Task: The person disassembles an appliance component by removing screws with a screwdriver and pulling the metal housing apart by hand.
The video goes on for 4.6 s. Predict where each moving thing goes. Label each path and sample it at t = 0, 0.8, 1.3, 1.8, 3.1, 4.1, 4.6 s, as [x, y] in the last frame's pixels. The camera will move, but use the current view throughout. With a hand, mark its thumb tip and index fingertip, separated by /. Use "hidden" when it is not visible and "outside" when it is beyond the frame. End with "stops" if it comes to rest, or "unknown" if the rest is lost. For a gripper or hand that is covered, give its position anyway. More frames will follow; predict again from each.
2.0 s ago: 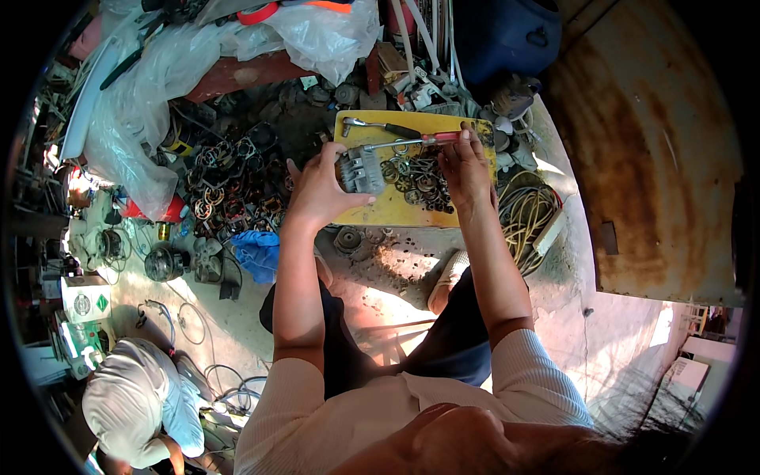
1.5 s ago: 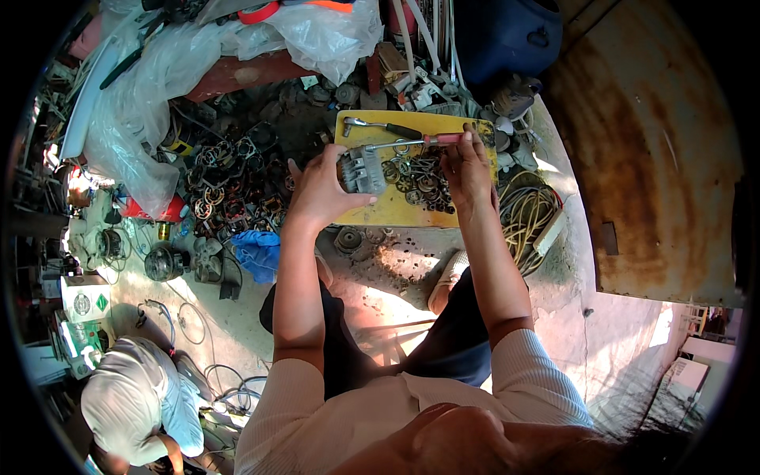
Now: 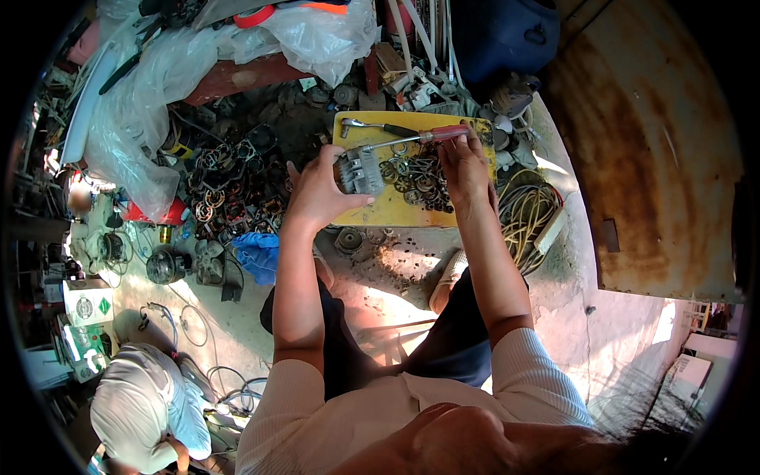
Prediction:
red-handled socket screwdriver: [417, 138] [417, 138] [440, 133] [417, 200] [403, 196] stops
left hand: [369, 204]/[338, 152] [367, 203]/[338, 152] [366, 207]/[342, 156] [349, 169]/[340, 155] [349, 154]/[345, 156] [345, 157]/[345, 159] [343, 160]/[343, 161]
right hand: [465, 129]/[462, 122] [468, 129]/[465, 118] [485, 128]/[474, 122] [394, 149]/[391, 154] [373, 152]/[371, 154] [370, 158]/[375, 162] [377, 155]/[380, 157]

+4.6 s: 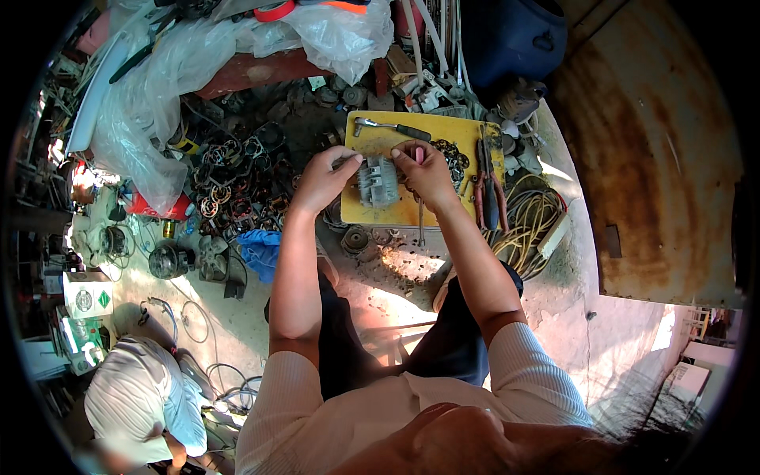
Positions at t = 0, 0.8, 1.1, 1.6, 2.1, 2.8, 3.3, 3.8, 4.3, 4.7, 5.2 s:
red-handled socket screwdriver: [420, 197] [424, 197] [425, 196] [428, 196] [432, 196] [483, 195] [468, 173] [455, 152] [441, 154] [441, 148] [427, 147]
left hand: [358, 158]/[358, 159] [368, 153]/[364, 151] [371, 151]/[366, 149] [372, 152]/[367, 152] [377, 155]/[372, 150] [374, 157]/[365, 137] [378, 211]/[368, 151] [380, 202]/[368, 163] [382, 169]/[374, 158] [386, 187]/[354, 146] [380, 206]/[350, 157]
right hand: [391, 154]/[394, 156] [395, 151]/[395, 153] [398, 152]/[398, 153] [399, 155]/[397, 153] [401, 155]/[400, 166] [461, 152]/[465, 162] [513, 134]/[483, 152] [497, 128]/[482, 143] [481, 134]/[470, 148] [483, 134]/[468, 145] [474, 132]/[459, 142]

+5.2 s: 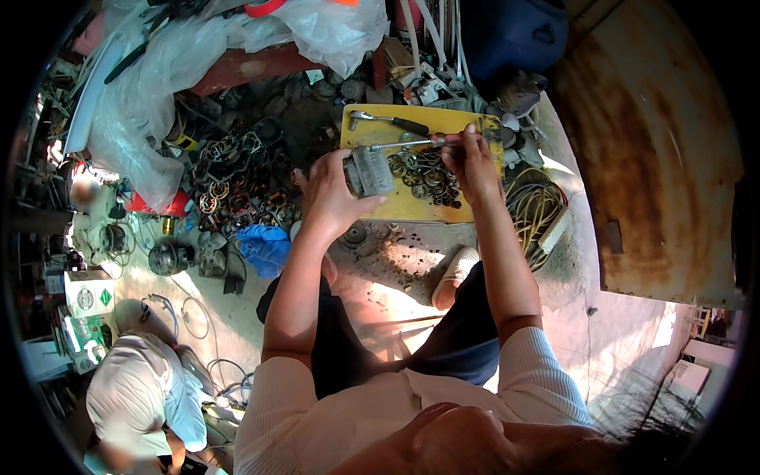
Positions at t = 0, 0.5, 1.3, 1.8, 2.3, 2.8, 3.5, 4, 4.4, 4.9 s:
right hand: [472, 125]/[456, 136] [471, 122]/[462, 134] [481, 130]/[474, 121] [485, 129]/[480, 118] [480, 131]/[477, 120] [474, 131]/[474, 122] [483, 132]/[480, 120] stops

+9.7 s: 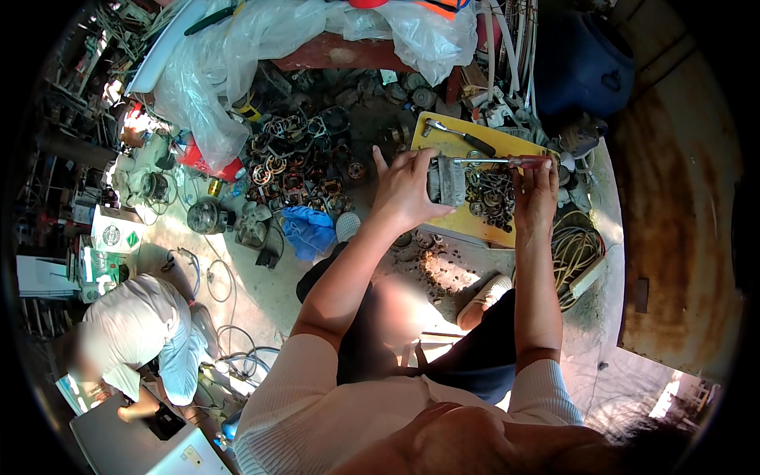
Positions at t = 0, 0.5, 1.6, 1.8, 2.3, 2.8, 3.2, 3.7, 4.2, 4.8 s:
red-handled socket screwdriver: [503, 160] [503, 159] [504, 161] [503, 161] [501, 162] [488, 217] [475, 208] [476, 211] [477, 212] [483, 203]
long thin metal bolt: hidden hidden hidden hidden hidden hidden [442, 166] [443, 168] [444, 167] [426, 155]
left hand: [447, 211]/[430, 153] [445, 210]/[428, 152] [448, 211]/[428, 155] [448, 211]/[430, 156] [445, 211]/[429, 155] [437, 220]/[426, 162] [430, 172]/[428, 164] [430, 168]/[428, 166] [429, 166]/[429, 168] [414, 152]/[413, 152]
right hand: [547, 163]/[548, 155] [547, 161]/[550, 152] [544, 160]/[547, 152] [543, 161]/[547, 153] [541, 162]/[542, 155] [478, 161]/[477, 171] [451, 168]/[455, 176] [452, 169]/[452, 169] [455, 172]/[456, 175] [453, 169]/[454, 165]

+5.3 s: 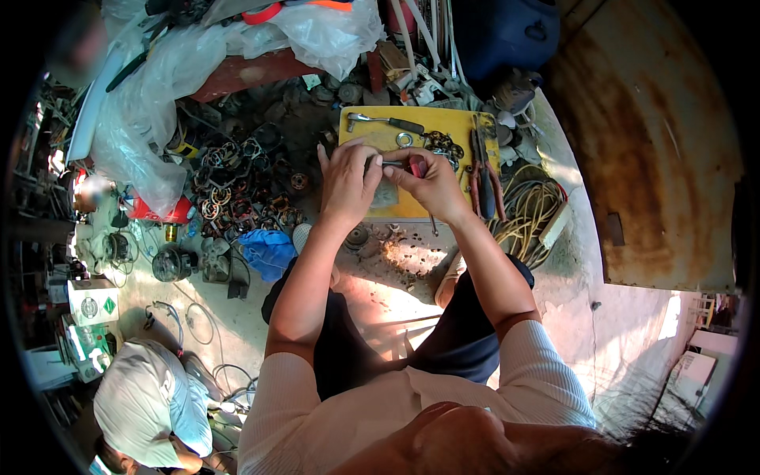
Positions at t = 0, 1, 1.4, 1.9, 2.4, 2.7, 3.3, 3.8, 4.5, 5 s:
gray ribbed metal housing: [381, 188] [371, 189] [375, 182] [371, 167] [370, 164] [373, 163] [369, 164] [363, 164] [370, 161] [371, 160]
red-handled socket screwdriver: [425, 194] [466, 159] [440, 127] [431, 137] [428, 134] [428, 133] [424, 132] [421, 132] [427, 130] [429, 126]
left hand: [381, 162]/[376, 154] [376, 201]/[364, 163] [380, 177]/[368, 153] [366, 142]/[366, 144] [364, 137]/[358, 140] [367, 137]/[357, 137] [361, 138]/[347, 140] [372, 193]/[347, 135] [381, 187]/[351, 137] [382, 187]/[352, 138]
right hand: [388, 170]/[388, 164] [502, 120]/[475, 136] [485, 120]/[465, 127] [476, 126]/[457, 133] [469, 122]/[452, 132] [472, 121]/[454, 130] [464, 119]/[450, 126] [462, 121]/[450, 128] [473, 121]/[471, 113] [478, 121]/[477, 109]

